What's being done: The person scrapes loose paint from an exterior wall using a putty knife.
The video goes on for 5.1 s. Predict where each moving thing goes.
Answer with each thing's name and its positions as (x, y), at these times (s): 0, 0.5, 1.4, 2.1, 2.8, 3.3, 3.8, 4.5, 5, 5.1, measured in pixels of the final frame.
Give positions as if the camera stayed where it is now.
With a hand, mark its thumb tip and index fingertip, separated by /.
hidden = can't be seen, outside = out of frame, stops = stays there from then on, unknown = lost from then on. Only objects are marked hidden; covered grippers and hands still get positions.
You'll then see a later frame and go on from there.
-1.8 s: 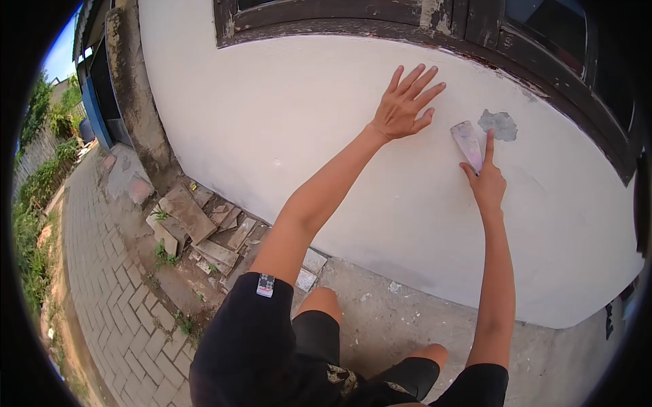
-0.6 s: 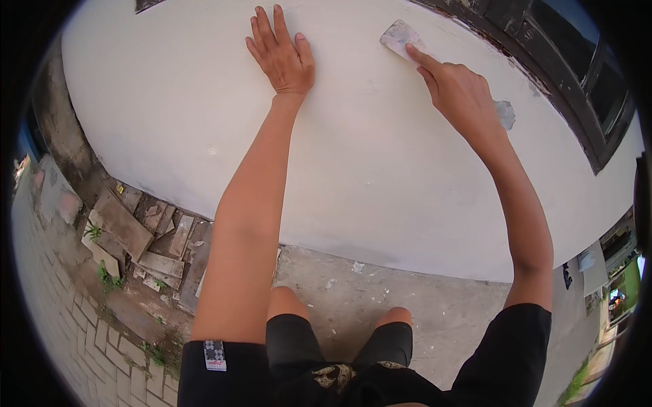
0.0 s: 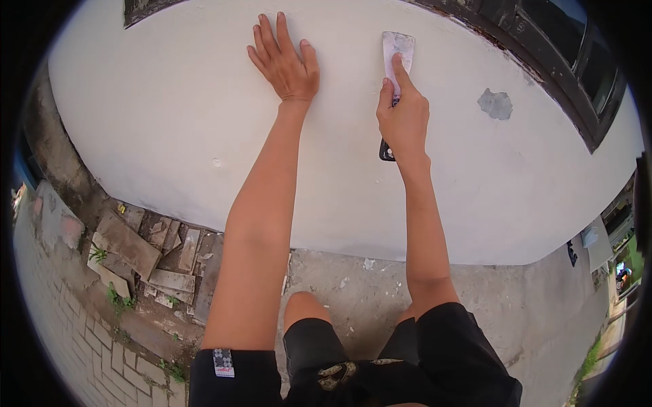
putty knife with black handle: (395, 77) (395, 86) (397, 77) (483, 228) (508, 183) (494, 192) (488, 199) (489, 193) (498, 171) (488, 181)
left hand: (305, 41)/(282, 15) (306, 42)/(281, 15) (308, 44)/(281, 17) (434, 65)/(432, 30) stops
right hand: (387, 86)/(396, 60) (385, 93)/(395, 69) (385, 88)/(395, 65) (480, 231)/(485, 217) (502, 188)/(508, 175) (486, 197)/(496, 184) (482, 201)/(491, 188) (482, 199)/(491, 185) (490, 180)/(496, 164) (480, 189)/(488, 173)

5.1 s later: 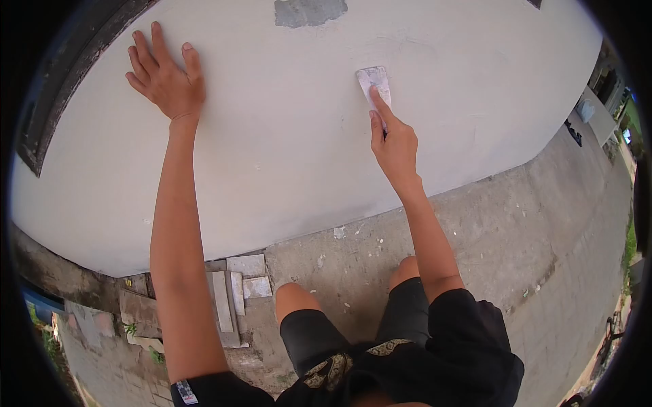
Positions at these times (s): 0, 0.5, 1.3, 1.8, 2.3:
putty knife with black handle: (379, 101) (372, 89) (366, 107) (361, 76) (359, 105)
right hand: (373, 115)/(372, 90) (364, 106)/(365, 82) (359, 116)/(357, 92) (355, 94)/(353, 69) (352, 112)/(350, 86)

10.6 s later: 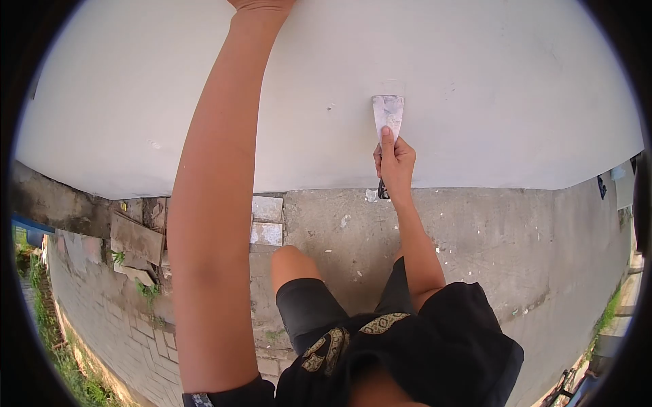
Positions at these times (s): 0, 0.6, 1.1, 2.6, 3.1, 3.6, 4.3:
putty knife with black handle: hidden (386, 132) (402, 120) hidden (452, 243) (455, 215) (465, 250)

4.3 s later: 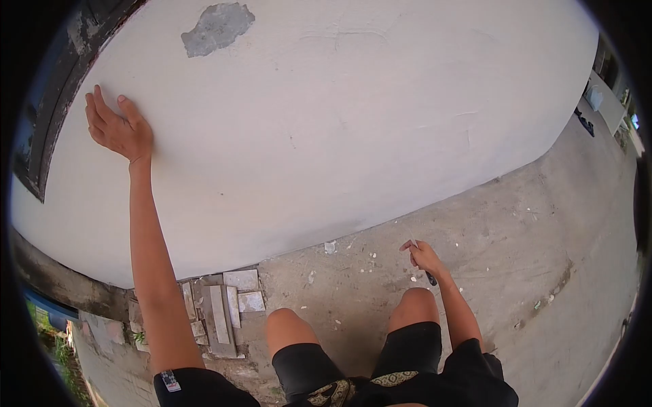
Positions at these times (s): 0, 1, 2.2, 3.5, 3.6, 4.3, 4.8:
putty knife with black handle: (427, 272) (398, 157) (393, 138) (350, 121) (345, 96) (349, 114) (353, 126)
left hand: (123, 94)/(99, 85) outside outside outside outside outside outside
right hand: (411, 252)/(406, 253) (397, 171)/(401, 149) (388, 147)/(393, 124) (346, 135)/(344, 106) (344, 129)/(342, 99) (347, 138)/(345, 109) (349, 146)/(345, 119)

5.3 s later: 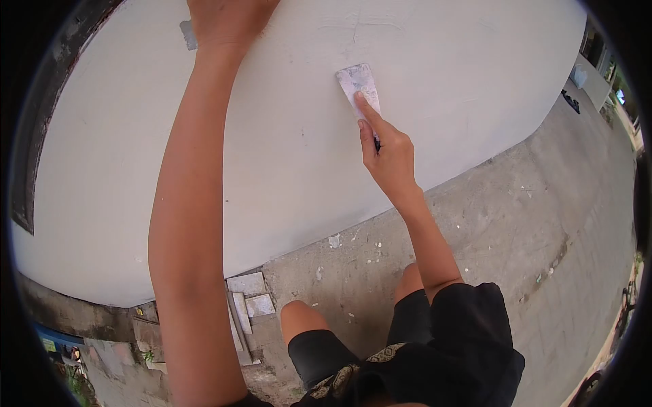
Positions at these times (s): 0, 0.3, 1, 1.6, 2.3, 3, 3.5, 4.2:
putty knife with black handle: (364, 101) (367, 108) (362, 95) (396, 80) (402, 76) (389, 77) (379, 72) (375, 75)
right hand: (362, 128)/(359, 97) (362, 128)/(359, 97) (358, 117)/(356, 86) (389, 100)/(392, 68) (398, 91)/(391, 64) (389, 97)/(381, 68) (381, 96)/(374, 65) (374, 101)/(367, 71)

